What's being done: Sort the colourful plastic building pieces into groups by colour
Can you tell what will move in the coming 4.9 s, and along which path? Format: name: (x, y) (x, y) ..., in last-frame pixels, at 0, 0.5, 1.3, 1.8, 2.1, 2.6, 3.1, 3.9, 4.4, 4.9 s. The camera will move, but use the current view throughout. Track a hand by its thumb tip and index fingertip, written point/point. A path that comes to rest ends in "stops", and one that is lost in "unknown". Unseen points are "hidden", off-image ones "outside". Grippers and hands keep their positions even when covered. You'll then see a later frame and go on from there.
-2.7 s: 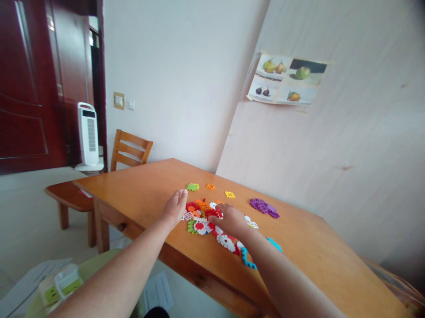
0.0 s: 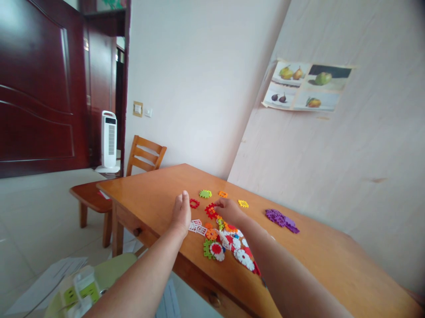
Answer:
red lattice square piece: (212, 211) (200, 202) stops
orange solid square piece: hidden hidden (235, 215) (235, 215) (235, 215) (239, 215) (244, 210) (255, 195) stops
right hand: (216, 210)/(214, 209) (226, 208)/(224, 204) (290, 229)/(286, 232) (287, 228)/(283, 231) (290, 229)/(286, 232) (291, 230)/(286, 235) stops

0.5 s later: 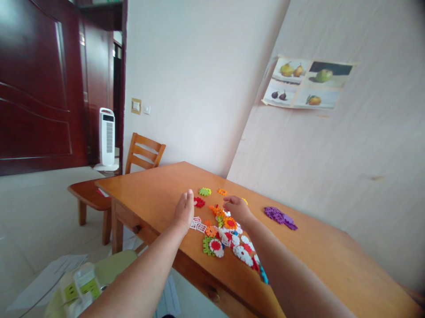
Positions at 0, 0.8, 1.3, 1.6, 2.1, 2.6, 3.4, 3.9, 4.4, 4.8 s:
orange solid square piece: hidden (234, 212) (234, 212) (234, 212) (240, 213) (245, 207) (259, 193) stops
right hand: (226, 205)/(223, 202) (289, 226)/(285, 229) (286, 225)/(282, 228) (289, 226)/(285, 230) stops

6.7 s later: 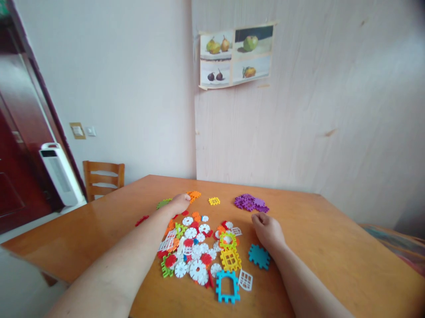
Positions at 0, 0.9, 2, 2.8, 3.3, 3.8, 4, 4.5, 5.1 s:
lime green open frame piece: (228, 239) (230, 244) (187, 199) (161, 205) stops
yellow window square piece: (231, 260) (231, 260) (231, 260) (231, 260) (231, 260) (238, 263) (241, 260) (241, 231) (214, 200)

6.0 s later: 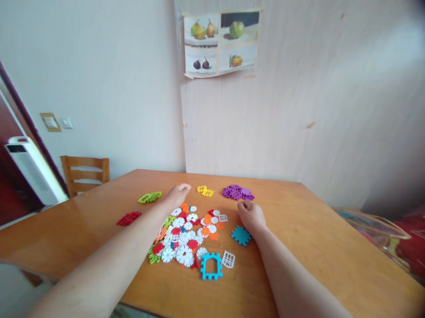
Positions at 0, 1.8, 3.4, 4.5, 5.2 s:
red open frame piece: (127, 219) (127, 219) (127, 219) (111, 220) (113, 228)
lime green lattice piece: (169, 222) (169, 222) (154, 200) (150, 197) (150, 197)
left hand: (190, 188)/(193, 189) (148, 210)/(151, 207) (143, 204)/(144, 201) (121, 199)/(123, 202) (148, 235)/(156, 226)

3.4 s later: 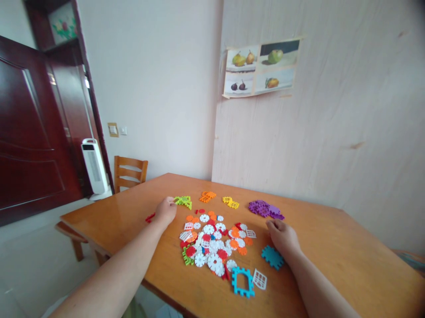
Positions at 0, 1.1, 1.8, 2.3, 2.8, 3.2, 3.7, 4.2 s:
left hand: (176, 204)/(176, 202) (160, 197)/(160, 200) (181, 235)/(188, 227) (199, 229)/(202, 228) (204, 213)/(207, 211) (207, 206)/(207, 207) (207, 201)/(212, 206) (201, 200)/(209, 206)
right hand: (269, 223)/(269, 231) (269, 222)/(269, 231) (269, 223)/(270, 232) (269, 222)/(270, 231) (270, 222)/(271, 232) (269, 221)/(269, 231) (271, 220)/(271, 229) (245, 289)/(245, 265)

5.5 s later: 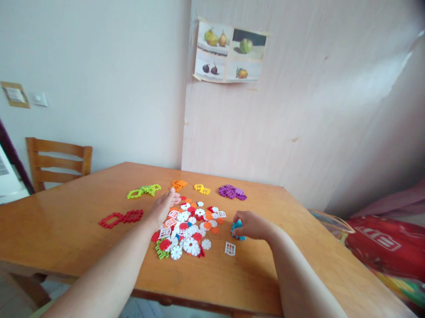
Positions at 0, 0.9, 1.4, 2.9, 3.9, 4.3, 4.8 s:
blue arch frame piece: (238, 230) (250, 224) stops
white window grid: (230, 249) (228, 241) (216, 231) stops
left hand: (173, 190)/(180, 196) (171, 191)/(179, 196) (175, 192)/(183, 196) (179, 205)/(180, 206) unknown
right hand: (237, 235)/(236, 226) (229, 249)/(231, 240) (238, 213)/(236, 210) (218, 224)/(216, 224) (222, 210)/(220, 214) stops

